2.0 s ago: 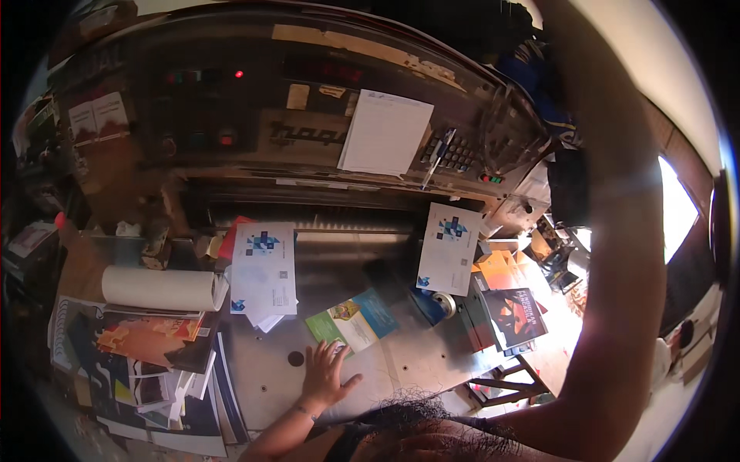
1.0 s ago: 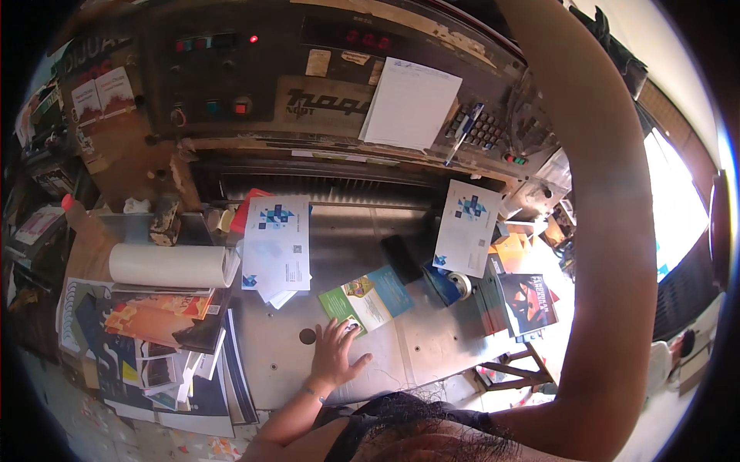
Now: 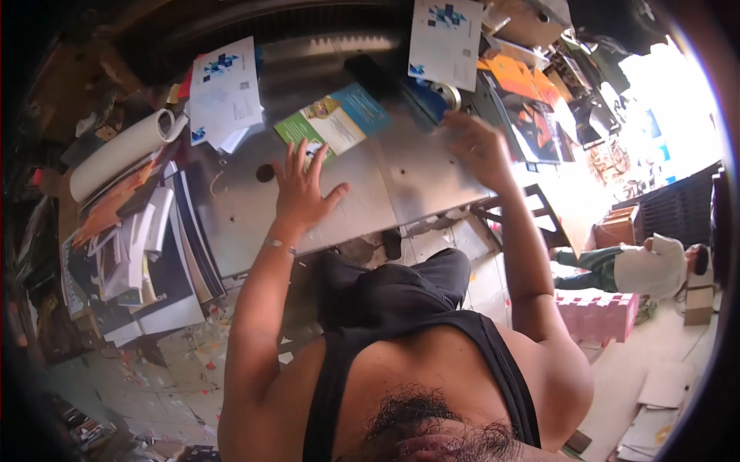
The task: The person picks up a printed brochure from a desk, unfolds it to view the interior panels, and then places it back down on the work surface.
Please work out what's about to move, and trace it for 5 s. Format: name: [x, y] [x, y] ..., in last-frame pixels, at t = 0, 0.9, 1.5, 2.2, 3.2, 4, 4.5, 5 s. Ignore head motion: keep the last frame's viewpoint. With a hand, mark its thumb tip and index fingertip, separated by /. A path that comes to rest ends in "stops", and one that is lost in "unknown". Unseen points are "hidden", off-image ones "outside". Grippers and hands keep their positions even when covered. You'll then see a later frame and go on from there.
blue, cream and green folded brochure: [333, 124] [330, 158] [354, 184] [379, 239] [406, 223] [347, 227] [389, 234] [405, 231]
left hand: [347, 184]/[324, 142] [344, 197]/[317, 161] [321, 223]/[314, 210] [342, 238]/[351, 213] [356, 258]/[332, 222] [319, 238]/[318, 210] [365, 249]/[321, 203] [397, 281]/[346, 213]
right hand: [451, 144]/[449, 111] [429, 171]/[434, 162] [427, 173]/[433, 162] [441, 219]/[434, 193] [459, 218]/[452, 209] [502, 408]/[479, 422] [423, 261]/[428, 211] [443, 243]/[458, 195]

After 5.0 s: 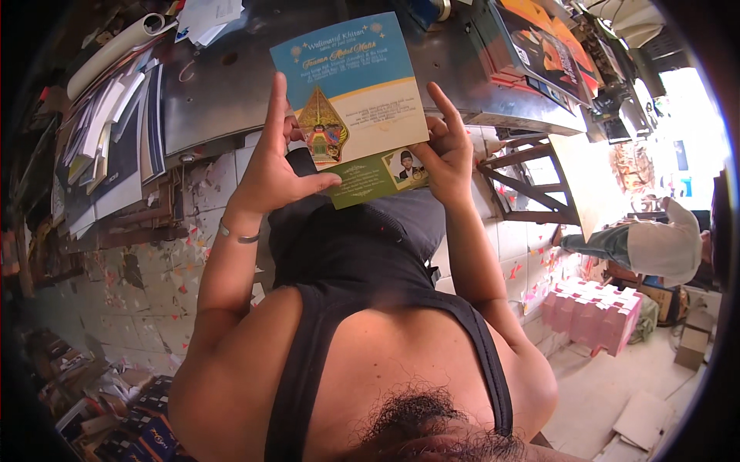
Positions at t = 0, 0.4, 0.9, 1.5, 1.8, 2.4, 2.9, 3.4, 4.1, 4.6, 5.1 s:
blue, cream and green folded brochure: [354, 110] [357, 110] [360, 113] [312, 68] [306, 74] [316, 58] [314, 63] [305, 89] stops
left hand: [338, 170]/[277, 70] [330, 168]/[290, 78] [291, 117]/[269, 74] [258, 53]/[232, 41] [258, 68]/[235, 56] [291, 76]/[252, 39] [278, 67]/[249, 41] [259, 60]/[258, 55] stops
right hand: [407, 140]/[430, 85] [404, 136]/[415, 91] [403, 136]/[408, 97] [377, 101]/[372, 67] [376, 99]/[376, 68] [380, 97]/[382, 68] [380, 102]/[379, 71] [375, 107]/[370, 80] stops

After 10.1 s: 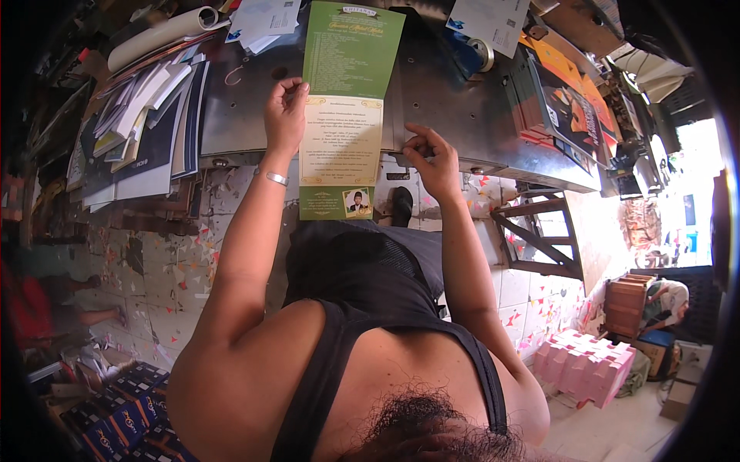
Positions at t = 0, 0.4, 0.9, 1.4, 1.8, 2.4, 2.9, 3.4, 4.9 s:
blue, cream and green folded brochure: [345, 116] [345, 116] [338, 113] [337, 103] stops

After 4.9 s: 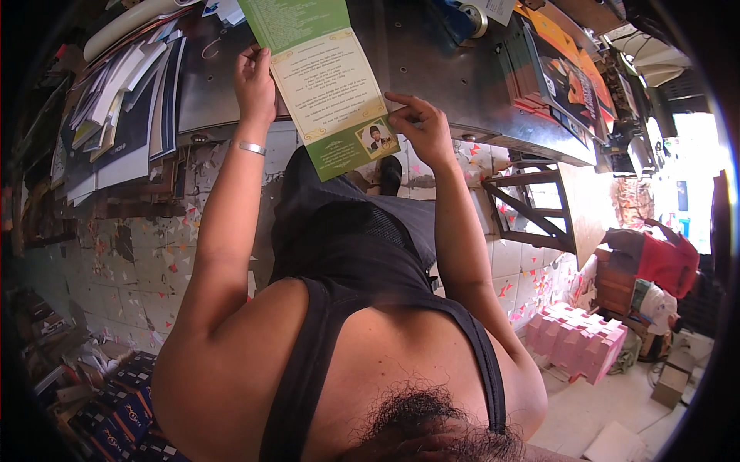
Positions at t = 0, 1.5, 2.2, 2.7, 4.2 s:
blue, cream and green folded brochure: [324, 69] [328, 66] [344, 102] [345, 100] [340, 85]
left hand: [266, 46]/[266, 43] [269, 48]/[269, 43] [306, 62]/[300, 46] [302, 59]/[295, 44] [300, 65]/[302, 43]
right hand: [394, 118]/[390, 93] [391, 122]/[390, 82] [398, 113]/[397, 82] [406, 118]/[402, 80] [382, 102]/[402, 75]

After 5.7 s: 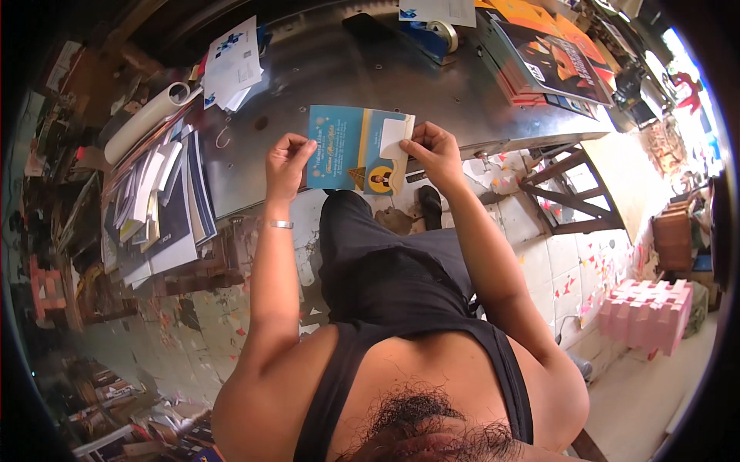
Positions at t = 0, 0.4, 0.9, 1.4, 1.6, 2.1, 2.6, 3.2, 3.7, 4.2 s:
blue, cream and green folded brochure: [358, 150] [360, 150] [359, 152] [359, 151] [362, 148] [380, 127] [378, 126] [373, 118] [264, 98] [135, 138]
left hand: [312, 140]/[309, 143] [313, 140]/[310, 145] [312, 140]/[308, 145] [311, 140]/[306, 144] [315, 139]/[309, 144] [327, 136]/[325, 134] [320, 136]/[325, 128] [366, 161]/[349, 140] [260, 135]/[233, 121] [100, 172]/[93, 187]
right hand: [401, 140]/[405, 139] [400, 138]/[405, 139] [401, 137]/[404, 138] [403, 132]/[404, 137] [401, 139]/[406, 138] [416, 124]/[421, 125] [413, 124]/[418, 120] [412, 126]/[409, 123] [407, 136]/[407, 133] [401, 144]/[403, 135]

